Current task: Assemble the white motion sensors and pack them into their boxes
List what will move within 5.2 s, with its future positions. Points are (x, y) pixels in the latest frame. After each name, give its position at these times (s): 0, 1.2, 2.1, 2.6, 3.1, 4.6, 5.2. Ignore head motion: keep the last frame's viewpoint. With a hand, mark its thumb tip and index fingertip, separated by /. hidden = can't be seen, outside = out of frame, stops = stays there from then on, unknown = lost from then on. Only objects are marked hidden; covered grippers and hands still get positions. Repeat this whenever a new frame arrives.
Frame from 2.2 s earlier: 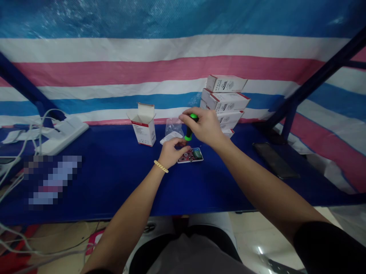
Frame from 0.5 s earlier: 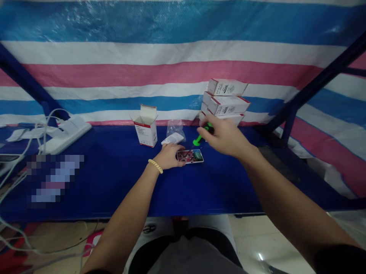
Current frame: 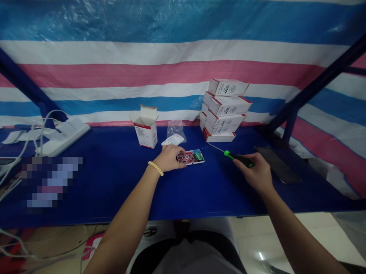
green and black screwdriver: (232, 155) (226, 159) (209, 143) (211, 147) (222, 154) stops
black smartphone: (278, 164) (278, 164) (278, 164) (278, 164) (277, 162) (278, 165) (268, 158)
right hand: (232, 159)/(240, 157) (256, 174)/(259, 163) (211, 142)/(207, 140) (216, 145)/(212, 142) (284, 169)/(294, 164) (276, 176)/(292, 170) (256, 161)/(279, 156)

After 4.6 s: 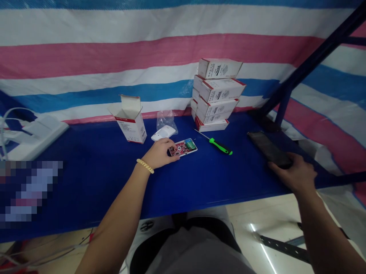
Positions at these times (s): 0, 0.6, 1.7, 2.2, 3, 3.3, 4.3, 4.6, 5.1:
black smartphone: (270, 149) (260, 144) stops
left hand: (179, 157)/(176, 149) (179, 158)/(176, 149) (177, 157)/(177, 144) (179, 157)/(177, 146) (179, 157)/(177, 147) (179, 156)/(177, 147) (158, 167)/(159, 168) (165, 149)/(168, 147) (169, 152)/(175, 147)
right hand: (268, 160)/(283, 154) (249, 148)/(272, 140) (175, 157)/(174, 140) (176, 153)/(177, 143) (177, 147)/(175, 143) (177, 147)/(178, 146) stops

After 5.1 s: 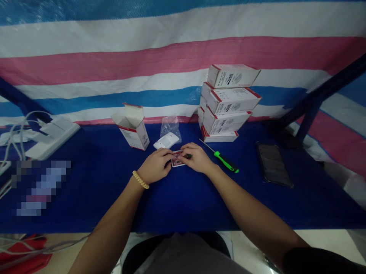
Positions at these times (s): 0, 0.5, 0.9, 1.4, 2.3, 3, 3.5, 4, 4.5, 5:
left hand: (170, 162)/(176, 158) (170, 162)/(178, 156) (170, 162)/(180, 156) (170, 163)/(181, 157) (179, 167)/(180, 156) stops
right hand: (179, 157)/(181, 158) (179, 156)/(180, 158) (179, 157)/(180, 157) (179, 159)/(181, 157) (254, 176)/(260, 171) (262, 184)/(272, 174) (261, 182)/(273, 172) (261, 180)/(272, 170) (261, 179)/(270, 163) (264, 178)/(281, 166)

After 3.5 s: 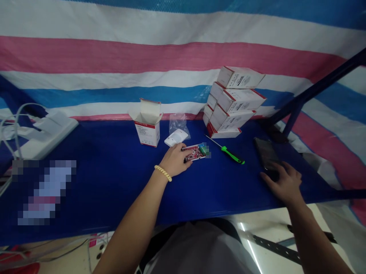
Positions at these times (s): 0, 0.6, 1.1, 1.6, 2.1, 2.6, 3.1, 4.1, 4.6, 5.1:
right hand: (260, 171)/(268, 163) (260, 170)/(268, 161) (261, 169)/(267, 155) (263, 168)/(275, 157) (263, 168)/(267, 162) (263, 168)/(266, 162) (261, 168)/(269, 156) (267, 171)/(280, 162) (270, 171)/(279, 167) (270, 171)/(279, 164)

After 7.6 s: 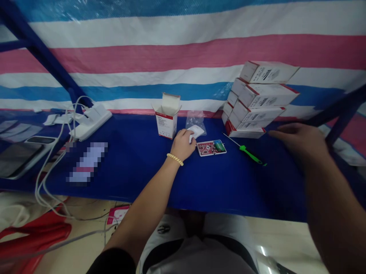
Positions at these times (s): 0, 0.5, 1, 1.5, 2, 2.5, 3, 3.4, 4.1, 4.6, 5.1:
sensor base with red circuit board: (212, 148) (211, 148) (208, 150) (211, 153) (211, 153) (209, 151) (205, 148) (204, 149) (206, 151) (202, 143) (203, 142)
white sensor front cover: (195, 132) (194, 133) (194, 132) (210, 140) (210, 141) (230, 128) (222, 134) (206, 142) (206, 141) (201, 139) (202, 139)
left hand: (193, 139)/(195, 134) (191, 140)/(189, 131) (193, 139)/(188, 128) (207, 148)/(204, 125) (205, 148)/(202, 122) (203, 159)/(200, 134) (204, 154)/(201, 138) (208, 152)/(202, 134) (209, 147)/(202, 133) (199, 131)/(196, 129) (198, 128)/(193, 133)

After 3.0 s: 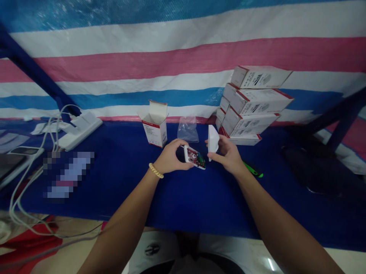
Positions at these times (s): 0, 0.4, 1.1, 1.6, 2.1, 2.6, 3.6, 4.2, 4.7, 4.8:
sensor base with red circuit board: (194, 158) (192, 160) (195, 162) (191, 153) (192, 152) (193, 150) (191, 161) (187, 154) (187, 157) (188, 159)
white sensor front cover: (213, 142) (197, 151) (196, 150) (191, 147) (192, 148) (195, 146) (192, 158) (188, 152) (187, 154) (189, 157)
left hand: (193, 165)/(190, 147) (196, 163)/(190, 143) (197, 158)/(191, 142) (186, 141)/(185, 137) (185, 138)/(182, 142) (186, 138)/(182, 142) (194, 168)/(194, 141) (191, 162)/(190, 144) (191, 161)/(193, 147) (191, 165)/(195, 149)
right hand: (206, 155)/(208, 136) (198, 166)/(195, 143) (199, 165)/(193, 144) (198, 156)/(194, 138) (196, 163)/(194, 141) (200, 156)/(198, 141) (198, 170)/(196, 146) (217, 152)/(216, 152) (204, 154)/(204, 155) (202, 156)/(203, 158)

